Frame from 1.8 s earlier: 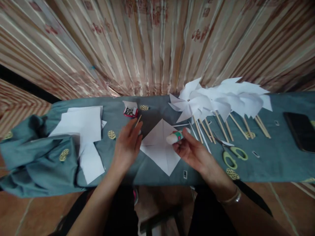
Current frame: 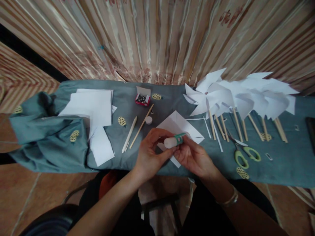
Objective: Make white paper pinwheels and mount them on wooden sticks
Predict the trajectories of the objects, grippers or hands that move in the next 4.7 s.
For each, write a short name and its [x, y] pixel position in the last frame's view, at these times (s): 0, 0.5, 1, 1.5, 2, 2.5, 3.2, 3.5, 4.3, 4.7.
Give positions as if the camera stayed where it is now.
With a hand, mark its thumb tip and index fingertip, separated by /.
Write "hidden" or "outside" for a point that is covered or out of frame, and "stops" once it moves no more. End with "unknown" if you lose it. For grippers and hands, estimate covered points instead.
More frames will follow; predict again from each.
green and white glue stick: [177, 140] [206, 122] [191, 129] [188, 129] [185, 128] [182, 129] [180, 131] [182, 132] [186, 132] [186, 131]
left hand: [176, 147]/[172, 138] [177, 150]/[179, 137] [179, 162]/[180, 144] stops
right hand: [183, 137]/[180, 134] [208, 119]/[202, 127] [184, 132]/[187, 130] [180, 134]/[186, 130] [177, 133]/[181, 130] [174, 134]/[179, 131] [173, 137]/[177, 134] [175, 138]/[178, 133] [178, 138]/[182, 133] [179, 137]/[183, 132]

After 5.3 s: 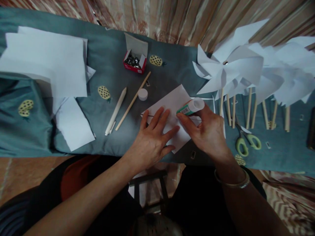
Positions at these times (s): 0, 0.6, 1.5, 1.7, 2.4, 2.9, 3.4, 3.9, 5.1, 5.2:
green and white glue stick: [190, 108] [186, 112] [196, 105] [214, 94] [187, 108] [188, 107] [183, 107] [182, 108] [107, 94] [107, 94]
white glue stick cap: [143, 94] [143, 94] [143, 94] [143, 94] [141, 96] [157, 104] [157, 105] [158, 106] [90, 105] [90, 105]
right hand: [179, 116]/[183, 110] [176, 120]/[180, 116] [186, 110]/[190, 106] [211, 94]/[207, 99] [198, 105]/[191, 103] [196, 107]/[194, 103] [191, 108]/[191, 102] [188, 109]/[190, 103] [187, 144]/[176, 138] [187, 144]/[176, 138]

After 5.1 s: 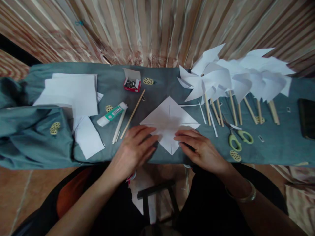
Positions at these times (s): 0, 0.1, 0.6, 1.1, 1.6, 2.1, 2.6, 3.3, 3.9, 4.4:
white paper square with diagonal slits: [170, 125] [170, 125] [170, 122] [170, 120] [170, 120] [170, 120] [170, 120] [170, 119] [165, 121] [162, 121]
left hand: [150, 145]/[157, 133] [159, 149]/[167, 139] [160, 145]/[164, 139] [162, 138]/[163, 138] [164, 133]/[163, 135] [165, 132]/[163, 135] [165, 132]/[163, 135] [166, 133]/[165, 131] [153, 131]/[159, 131] [168, 146]/[169, 140]
right hand: [181, 144]/[171, 141] [182, 144]/[172, 140] [184, 144]/[174, 140] [174, 137]/[173, 135] [174, 135]/[173, 134] [174, 134]/[170, 131] [174, 134]/[168, 127] [173, 135]/[166, 126] [188, 126]/[185, 116] [185, 133]/[179, 127]

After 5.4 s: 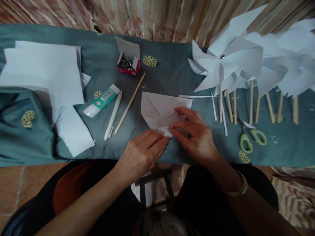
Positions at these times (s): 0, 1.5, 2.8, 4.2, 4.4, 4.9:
white paper square with diagonal slits: [164, 117] [163, 118] [165, 118] [165, 122] [166, 126] [166, 125]
left hand: [165, 148]/[171, 139] [165, 146]/[169, 140] [164, 144]/[167, 137] [160, 151]/[163, 146] [159, 154]/[161, 150] [162, 154]/[166, 146]
right hand: [172, 130]/[169, 129] [171, 129]/[166, 127] [175, 129]/[163, 123] [199, 130]/[186, 123] [188, 143]/[177, 133] [177, 141]/[173, 141]

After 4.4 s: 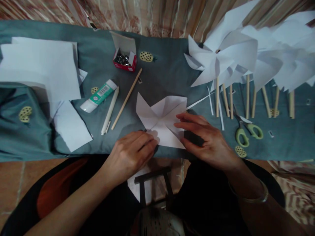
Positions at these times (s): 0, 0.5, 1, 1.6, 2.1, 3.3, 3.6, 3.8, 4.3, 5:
white paper square with diagonal slits: [162, 121] [162, 120] [161, 119] [161, 119] [161, 119] [162, 119] [159, 112] [158, 110] [164, 116] [163, 121]
thin white paper strip: [199, 102] [199, 102] [199, 102] [199, 102] [199, 102] [199, 102] [194, 114] [195, 115] [200, 114] [208, 112]
left hand: [155, 148]/[157, 144] [158, 148]/[162, 140] [157, 148]/[165, 139] [158, 146]/[164, 139] [158, 147]/[163, 139] [158, 144]/[161, 139] [142, 129]/[146, 124] [143, 126]/[148, 120] [160, 141]/[166, 135] [162, 147]/[166, 141]
right hand: [184, 137]/[173, 128] [173, 135]/[169, 135] [168, 127]/[167, 129] [167, 126]/[167, 129] [167, 126]/[167, 129] [185, 117]/[174, 105] [200, 112]/[196, 108] [202, 112]/[197, 102] [189, 120]/[189, 109] [194, 136]/[181, 133]

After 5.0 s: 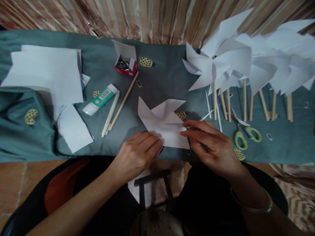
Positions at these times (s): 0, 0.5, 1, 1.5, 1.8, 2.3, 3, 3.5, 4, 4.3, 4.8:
left hand: [161, 149]/[165, 143] [159, 150]/[164, 144] [160, 151]/[165, 144] [161, 150]/[170, 143] [161, 148]/[170, 141] [162, 147]/[170, 140] [162, 144]/[172, 140] [162, 143]/[170, 140] [161, 142]/[170, 140] [161, 144]/[169, 141] [162, 145]/[165, 139]
right hand: [192, 139]/[179, 136] [187, 148]/[179, 142] [177, 132]/[169, 132] [168, 127]/[163, 128] [168, 128]/[163, 126] [169, 131]/[165, 131] [169, 130]/[166, 132] [169, 131]/[165, 133] [170, 130]/[162, 126] [167, 131]/[158, 128] [169, 132]/[158, 127]

